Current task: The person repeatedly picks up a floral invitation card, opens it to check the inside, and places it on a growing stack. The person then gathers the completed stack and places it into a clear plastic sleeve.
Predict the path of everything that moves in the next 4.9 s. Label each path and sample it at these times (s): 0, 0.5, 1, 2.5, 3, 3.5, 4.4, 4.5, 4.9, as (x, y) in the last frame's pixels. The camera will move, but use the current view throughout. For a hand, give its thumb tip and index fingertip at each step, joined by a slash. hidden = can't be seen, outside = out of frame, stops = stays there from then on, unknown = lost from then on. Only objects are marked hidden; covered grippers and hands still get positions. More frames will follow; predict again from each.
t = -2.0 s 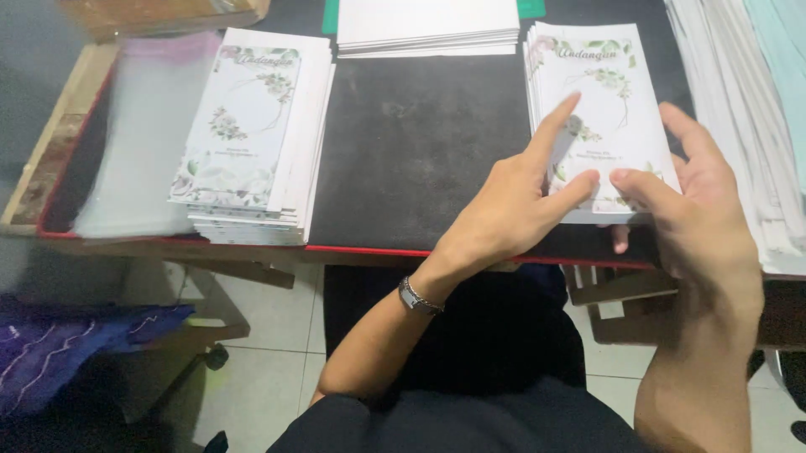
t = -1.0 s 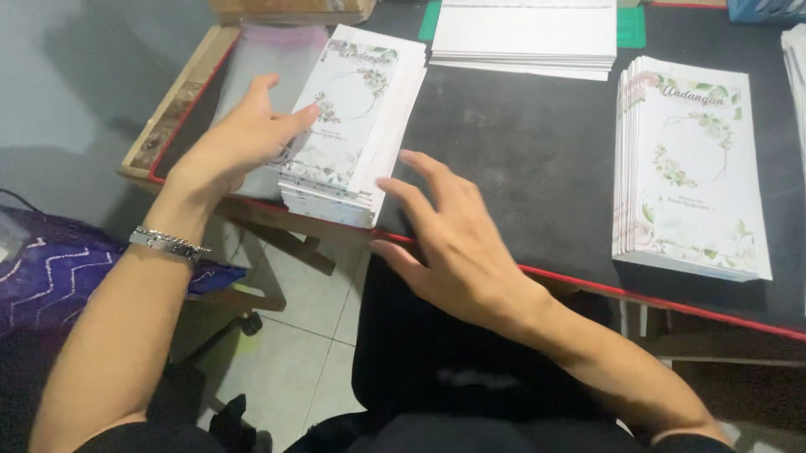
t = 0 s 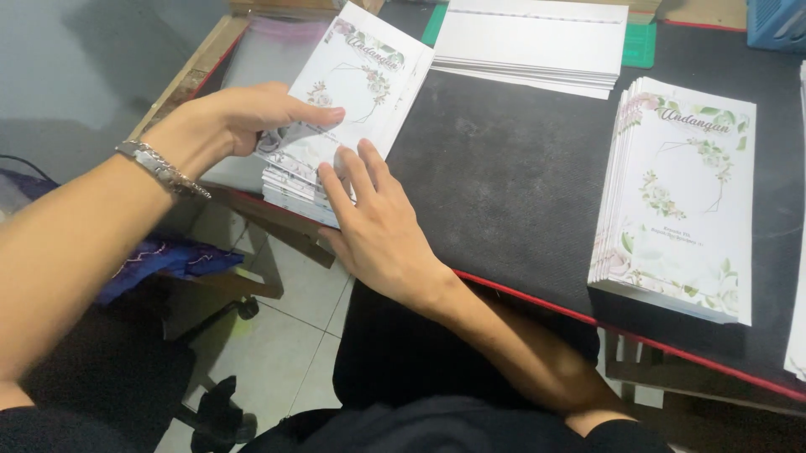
thick stack of floral invitation cards: (346, 107) (330, 93) (376, 112) (396, 104) (391, 96) (377, 97) (407, 107) (410, 108) (420, 110)
left hand: (346, 120)/(344, 129) (306, 126)/(290, 81) (313, 150)/(280, 80) (321, 79)/(266, 4) (358, 97)/outside (298, 85)/(238, 17) (333, 134)/(331, 99) (333, 138)/(328, 99) (352, 162)/(335, 126)
right hand: (322, 228)/(325, 167) (304, 163)/(364, 99) (331, 160)/(358, 101) (343, 158)/(388, 84) (329, 137)/(398, 61) (322, 140)/(365, 68) (342, 143)/(368, 92) (346, 144)/(368, 94) (369, 173)/(404, 106)

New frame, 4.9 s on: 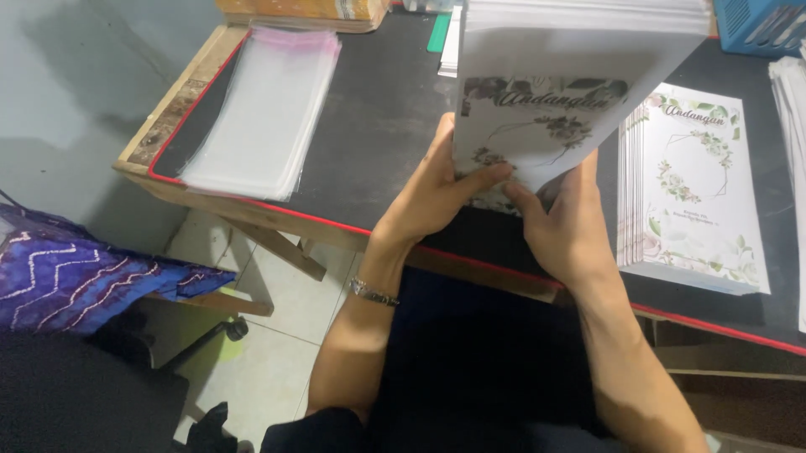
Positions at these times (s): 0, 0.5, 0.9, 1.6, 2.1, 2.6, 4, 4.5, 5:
thick stack of floral invitation cards: (554, 107) (534, 155) (528, 153) (492, 148) (586, 159) stops
stack of green-leaf floral invitation cards: (691, 186) (691, 186) (691, 186) (691, 186) (691, 186) (769, 184) (740, 194) outside outside
left hand: (516, 169)/(490, 122) (531, 169)/(462, 104) (529, 170)/(524, 120) (495, 161)/(490, 115) (658, 184)/(642, 93) outside outside/(784, 140) outside (464, 329)/(478, 291)
right hand: (509, 180)/(578, 103) (530, 203)/(576, 139) (529, 202)/(562, 142) (531, 220)/(535, 176) outside outside outside outside (718, 397)/(717, 404)

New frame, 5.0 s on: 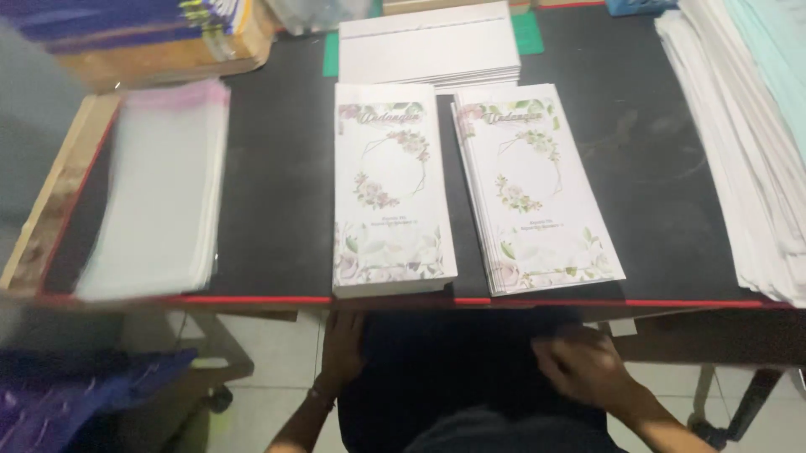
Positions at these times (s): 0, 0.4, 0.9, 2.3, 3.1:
left hand: (367, 343)/(368, 305) (369, 341)/(368, 312) (404, 346)/(401, 330) (397, 409)/(389, 418) (346, 171)/(308, 148)
right hand: (544, 346)/(547, 351) (585, 304)/(585, 302) (584, 308)/(588, 303) (526, 425)/(515, 403) (434, 90)/(438, 65)

